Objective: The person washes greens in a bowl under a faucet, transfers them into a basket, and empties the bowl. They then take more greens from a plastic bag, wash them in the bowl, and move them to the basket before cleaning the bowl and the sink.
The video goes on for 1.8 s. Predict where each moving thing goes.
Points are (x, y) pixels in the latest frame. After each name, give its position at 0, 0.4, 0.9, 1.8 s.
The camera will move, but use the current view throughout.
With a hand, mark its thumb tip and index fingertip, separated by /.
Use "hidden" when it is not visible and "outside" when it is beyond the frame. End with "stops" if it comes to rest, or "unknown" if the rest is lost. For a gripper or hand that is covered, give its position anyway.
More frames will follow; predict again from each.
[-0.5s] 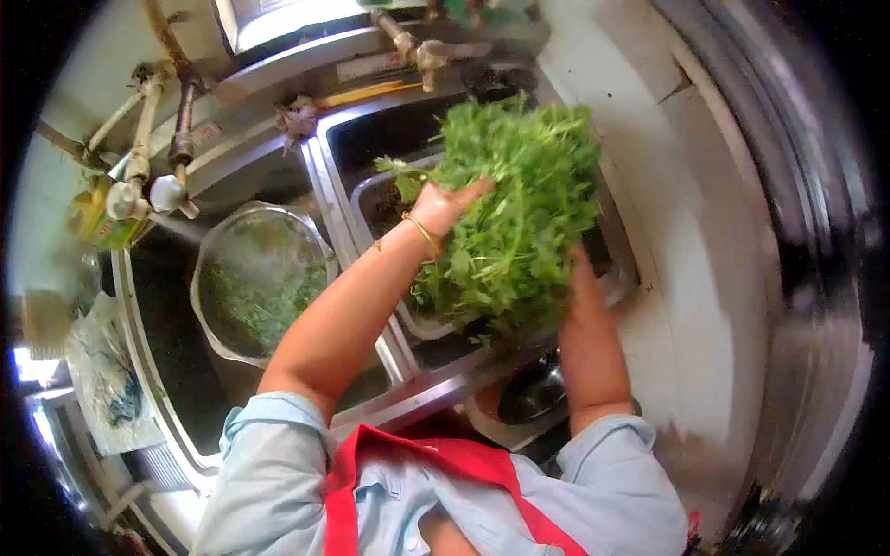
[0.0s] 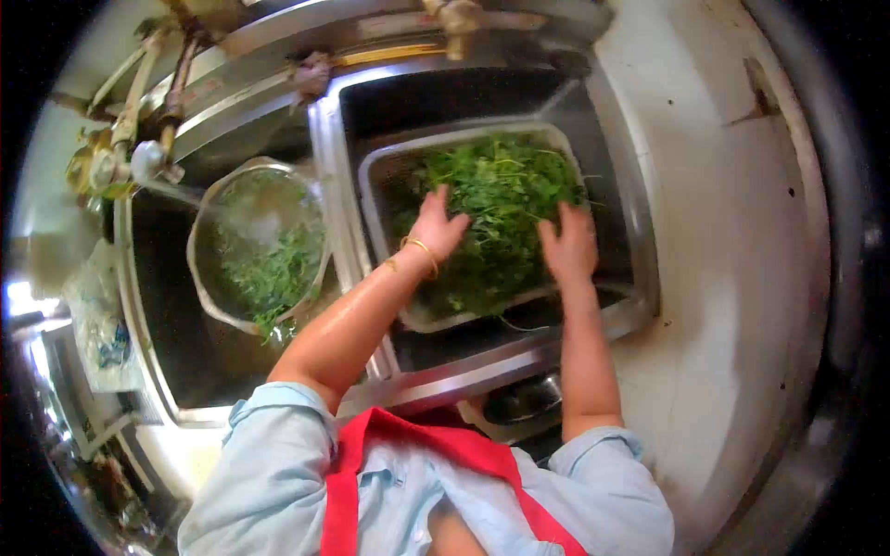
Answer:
large bunch of leafy greens: (501, 208) (452, 232) stops
white faucet handle: (107, 170) (107, 170) (130, 166) (194, 150)
left hand: (468, 222)/(446, 188) (331, 237)/(332, 214) (276, 327)/(274, 316) (249, 243)/(255, 236)
right hand: (542, 223)/(562, 205) (442, 174)/(443, 166) (121, 181)/(122, 158) (261, 243)/(286, 226)

